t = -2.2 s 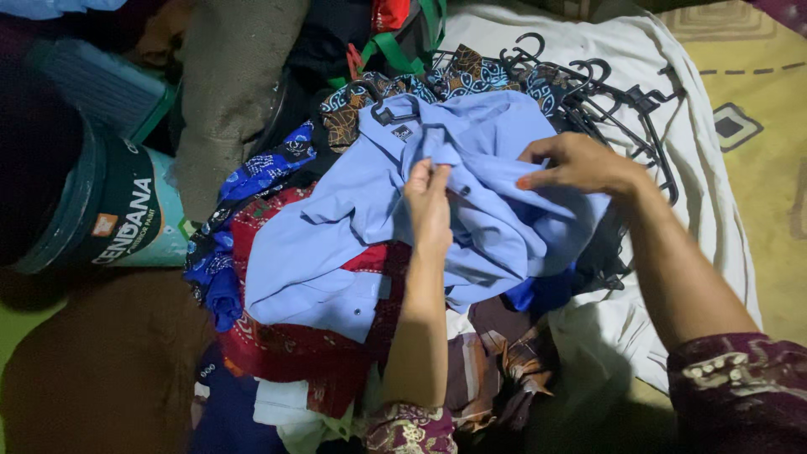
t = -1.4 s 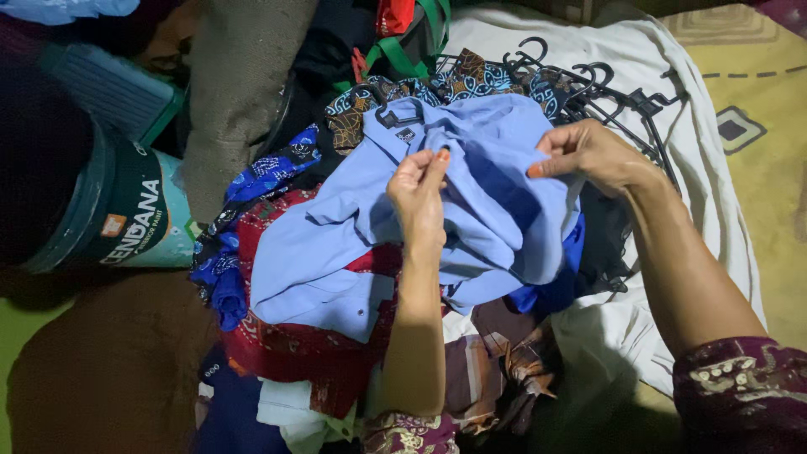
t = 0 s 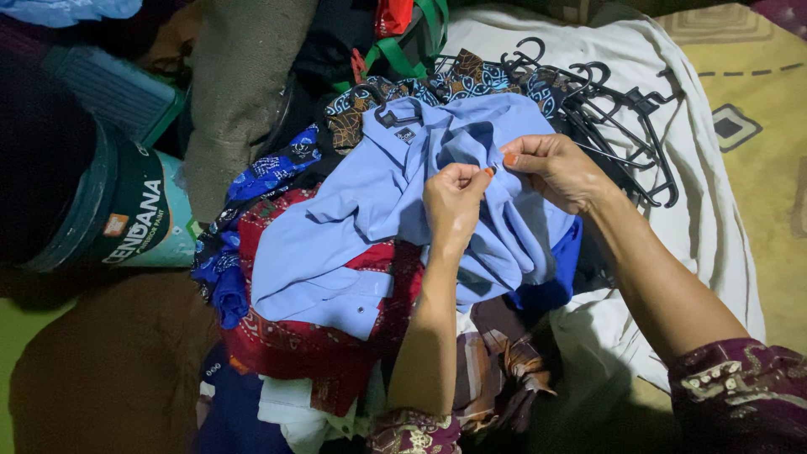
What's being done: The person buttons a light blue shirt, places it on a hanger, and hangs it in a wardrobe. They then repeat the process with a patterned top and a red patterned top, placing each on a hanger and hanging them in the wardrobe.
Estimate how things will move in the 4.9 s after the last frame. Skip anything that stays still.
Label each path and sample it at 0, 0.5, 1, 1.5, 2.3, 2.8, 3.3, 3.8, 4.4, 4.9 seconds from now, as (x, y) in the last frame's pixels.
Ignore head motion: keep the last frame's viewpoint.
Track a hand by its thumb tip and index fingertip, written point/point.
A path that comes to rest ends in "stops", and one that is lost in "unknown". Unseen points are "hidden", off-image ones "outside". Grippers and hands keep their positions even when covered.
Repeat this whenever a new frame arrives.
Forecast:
light blue shirt: (422, 208) (423, 209) (419, 209) (417, 210) (441, 206) (448, 220) (462, 193) (458, 186) (443, 195) (459, 197)
black plastic hanger: (396, 115) (396, 115) (396, 115) (396, 115) (396, 115) (396, 115) (444, 51) outside outside outside
left hand: (489, 170)/(484, 174) (490, 172)/(485, 174) (483, 171)/(482, 174) (484, 172)/(479, 174) (429, 218)/(431, 213) (391, 181)/(363, 162) (371, 124)/(366, 117) (266, 90)/(267, 72) (323, 95)/(316, 82) (285, 80)/(285, 70)
right hand: (507, 161)/(501, 159) (509, 163)/(505, 151) (494, 178)/(505, 171) (505, 164)/(516, 151) (495, 226)/(496, 214) (515, 263)/(496, 259) (523, 93)/(534, 38) outside outside outside

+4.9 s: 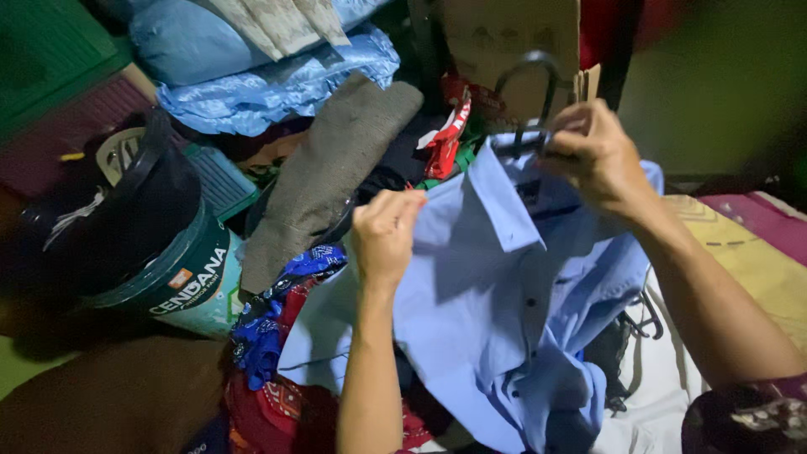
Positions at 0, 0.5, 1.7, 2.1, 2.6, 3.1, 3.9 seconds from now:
light blue shirt: (498, 296) (502, 282) (488, 263) (473, 226) (479, 257) (469, 273) (509, 218)
black plastic hanger: (523, 141) (565, 126) (396, 132) (352, 121) (467, 172) (493, 203) (616, 149)
left hand: (420, 201)/(419, 196) (397, 216)/(384, 205) (326, 216)/(326, 197) (300, 218)/(296, 197) (378, 219)/(381, 204) (446, 219)/(422, 185) (433, 263)/(431, 272)
right hand: (541, 165)/(547, 147) (575, 148)/(576, 134) (621, 153)/(624, 143) (626, 168)/(631, 164) (569, 186)/(558, 168) (536, 224)/(519, 203) (656, 189)/(653, 170)

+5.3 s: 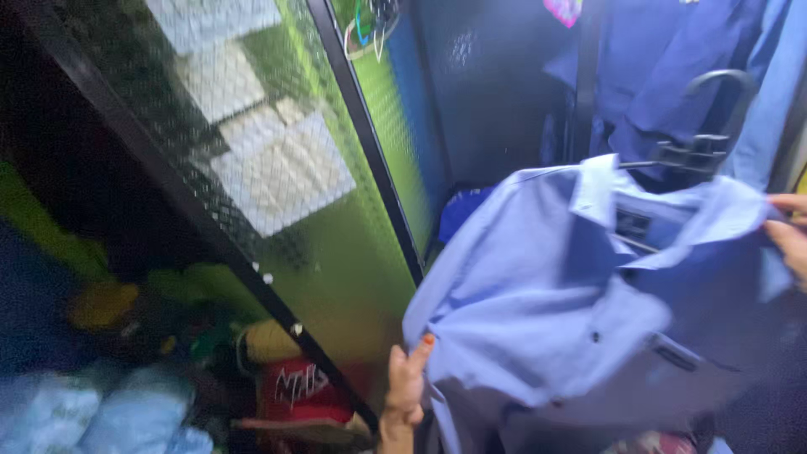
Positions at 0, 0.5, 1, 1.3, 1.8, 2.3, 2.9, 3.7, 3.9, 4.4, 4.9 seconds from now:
light blue shirt: (605, 315) (687, 241) (668, 138) (652, 127) (615, 125) (594, 133) (630, 134) (635, 148) (641, 149) (633, 187) (624, 245)
black plastic hanger: (687, 155) (777, 17) hidden hidden hidden hidden hidden hidden hidden hidden hidden
left hand: (432, 338)/(428, 334) (606, 253)/(611, 196) (623, 80)/(609, 55) (626, 85)/(578, 56) (582, 145)/(548, 145) (541, 161)/(540, 160) (558, 171)/(553, 174) (597, 231)/(561, 197) (616, 229)/(591, 203) (611, 308)/(604, 297) (571, 367)/(557, 340)
right hand: (729, 227)/(725, 202) (802, 131)/(801, 112) outside outside unknown

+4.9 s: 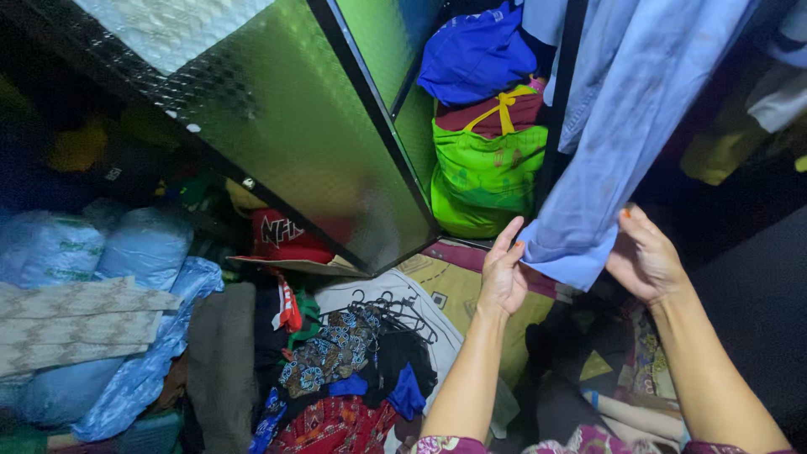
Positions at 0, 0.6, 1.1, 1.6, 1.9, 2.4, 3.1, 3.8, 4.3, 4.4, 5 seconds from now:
light blue shirt: (624, 120) (610, 140) (620, 134) hidden hidden hidden hidden hidden hidden hidden hidden
blue and brown batik top: (328, 351) (328, 351) (328, 351) (328, 351) (328, 351) (328, 351) (328, 351) (362, 319) (367, 328) (362, 332) (388, 310)
black plastic hanger: hidden hidden hidden hidden hidden hidden (396, 299) (422, 298) (441, 280) (445, 283) hidden
left hand: (526, 244)/(523, 218) (516, 257)/(519, 235) (506, 277)/(503, 276) (411, 336)/(410, 336) (374, 380)/(372, 379) (368, 378)/(367, 375) (396, 359)/(393, 356) (399, 324)/(389, 321) (344, 326)/(346, 322) (339, 335)/(343, 329) (336, 343)/(339, 341)
right hand: (622, 209)/(599, 196) (606, 273)/(598, 243) (556, 281)/(551, 275) (477, 290)/(471, 285) (454, 305)/(449, 301) (441, 306)/(436, 303) (425, 313)/(419, 311) (430, 306)/(426, 297) (445, 285)/(448, 285) (448, 290)/(453, 279) (424, 269)/(423, 266)

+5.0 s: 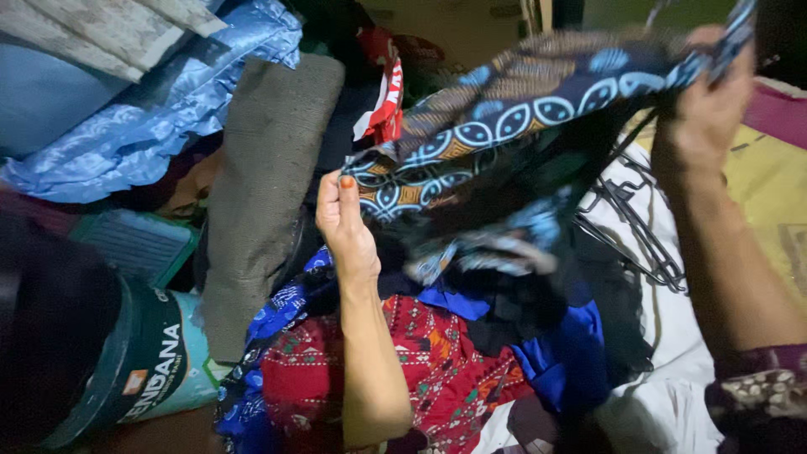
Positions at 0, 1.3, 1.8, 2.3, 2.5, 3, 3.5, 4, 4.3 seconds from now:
blue and brown batik top: (530, 132) (513, 197) (502, 140) (478, 200) (490, 177) (493, 175) (490, 152) (509, 172) (509, 168)
left hand: (340, 175)/(350, 174) (483, 268)/(469, 225) (377, 176)/(368, 163) (475, 280)/(476, 273) (503, 266)/(500, 253) (421, 254)/(429, 248) (481, 243)/(491, 235) (427, 247)/(427, 232) (406, 215)/(409, 204)
right hand: (664, 73)/(668, 63) (569, 194)/(569, 189) (643, 76)/(643, 70) (607, 201)/(603, 188) (540, 264)/(515, 231) (606, 226)/(577, 224) (502, 268)/(495, 251) (615, 144)/(597, 134) (630, 129)/(617, 125)

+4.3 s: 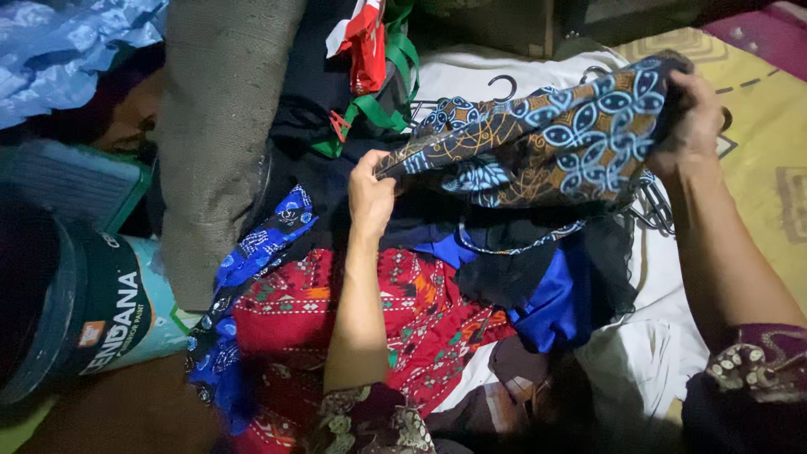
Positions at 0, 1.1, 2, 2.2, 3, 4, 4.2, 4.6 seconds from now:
blue and brown batik top: (536, 141) (573, 126) (544, 116) (527, 130) (594, 137) (511, 76) (512, 132) (482, 172)
left hand: (395, 176)/(399, 163) (419, 145)/(404, 132) (437, 162)/(445, 159) (388, 130)/(393, 120) (487, 191)/(490, 186) (327, 128)/(326, 112) (392, 182)/(398, 174) (443, 235)/(449, 227)
right hand: (669, 80)/(653, 73) (717, 43)/(746, 8) (627, 42)/(596, 38) (666, 13)/(636, 24) outside (746, 29)/(751, 31) (685, 85)/(683, 86) (569, 176)/(584, 146)

